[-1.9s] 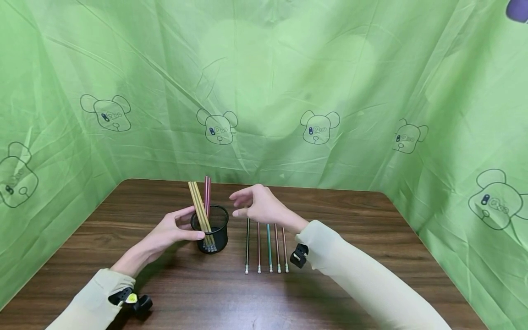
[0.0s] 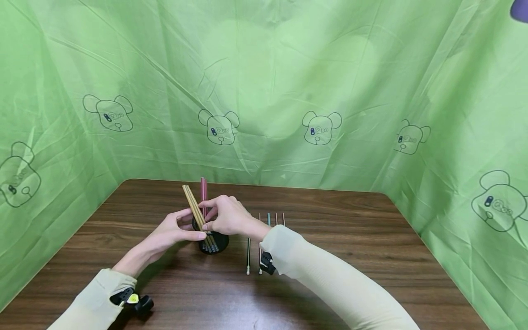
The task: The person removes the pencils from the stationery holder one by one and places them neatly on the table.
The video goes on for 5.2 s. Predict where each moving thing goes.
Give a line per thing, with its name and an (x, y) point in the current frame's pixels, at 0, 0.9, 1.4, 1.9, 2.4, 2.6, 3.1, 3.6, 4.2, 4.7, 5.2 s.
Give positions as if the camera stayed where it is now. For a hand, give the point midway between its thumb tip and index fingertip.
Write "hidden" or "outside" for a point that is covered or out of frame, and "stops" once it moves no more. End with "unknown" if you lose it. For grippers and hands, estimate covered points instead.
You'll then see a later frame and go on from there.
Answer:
red pencil: (206, 206) (216, 196) (215, 205) (214, 207) (213, 207) (211, 207) (217, 200) (223, 195) (229, 184) (236, 177) (252, 181)
pink pencil: (204, 204) (215, 194) (213, 203) (210, 206) stops
right hand: (196, 218) (193, 220) (196, 219) (214, 210) (206, 209) (204, 209) (211, 198) (217, 189) (223, 178) (231, 171) (246, 175)

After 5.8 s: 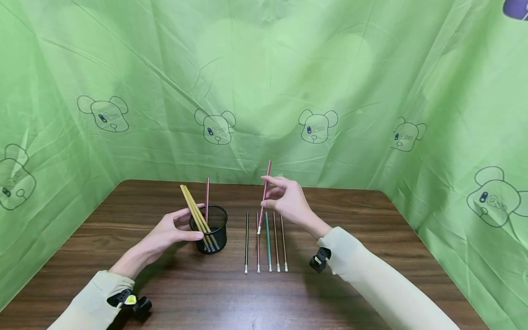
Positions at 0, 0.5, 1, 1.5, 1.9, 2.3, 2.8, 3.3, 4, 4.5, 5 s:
red pencil: (265, 196) (281, 212) (290, 228) (290, 236) (290, 238) stops
right hand: (260, 190) (276, 207) (285, 221) (286, 230) (286, 232) (286, 233) (285, 234) (285, 235) (286, 235) (285, 235) (286, 231)

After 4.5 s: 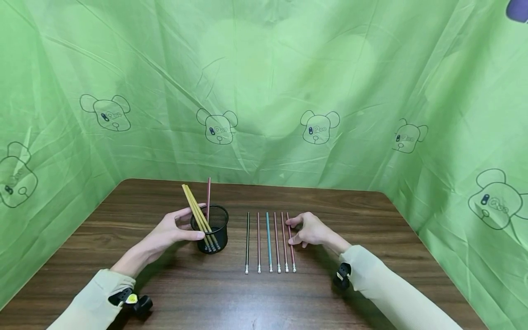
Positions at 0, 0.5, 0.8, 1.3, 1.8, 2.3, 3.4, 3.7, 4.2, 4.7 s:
red pencil: (291, 241) (288, 219) stops
right hand: (286, 235) (287, 231) (284, 225) (270, 216) (253, 211) (239, 208) (210, 207) (206, 207) (202, 208) (199, 209)

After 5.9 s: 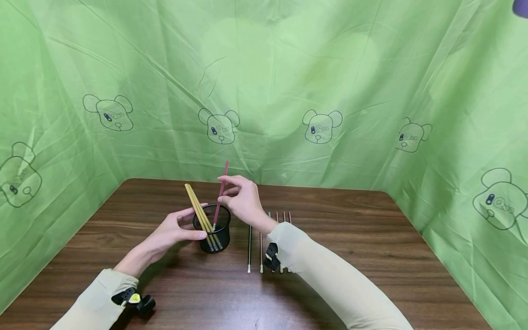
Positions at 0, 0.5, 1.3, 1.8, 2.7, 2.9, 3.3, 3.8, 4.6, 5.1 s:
pink pencil: (221, 195) (225, 189) (236, 179) (251, 179) (282, 195) (288, 204) (298, 220) (300, 230) (300, 236) (300, 237)
right hand: (215, 189) (219, 183) (230, 172) (247, 171) (278, 188) (285, 196) (295, 212) (296, 222) (297, 229) (297, 230)

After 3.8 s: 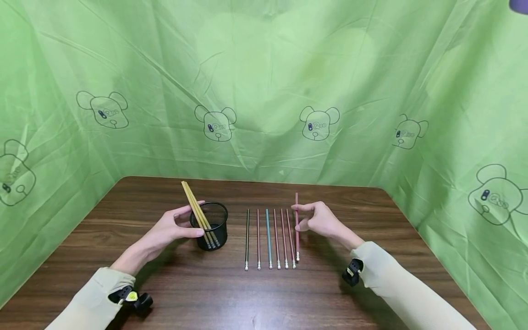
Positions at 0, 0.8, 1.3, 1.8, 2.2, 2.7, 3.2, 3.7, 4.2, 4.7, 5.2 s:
pink pencil: (297, 227) (297, 235) (297, 236) (299, 239) (298, 239) (297, 240) (296, 241) (295, 241) (295, 242) (296, 247) (296, 247)
right hand: (294, 219) (294, 226) (294, 227) (293, 230) (293, 231) (293, 232) (293, 233) (293, 233) (293, 233) (293, 228) (284, 219)

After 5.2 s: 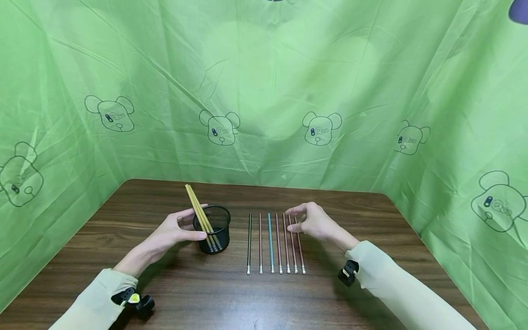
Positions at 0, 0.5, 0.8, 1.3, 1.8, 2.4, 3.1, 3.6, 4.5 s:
yellow pencil: (205, 216) (205, 216) (205, 216) (205, 216) (205, 216) (206, 215) (214, 214) stops
right hand: (286, 222) (263, 214) (248, 208) (220, 205) (203, 206) (190, 207) (205, 204) stops

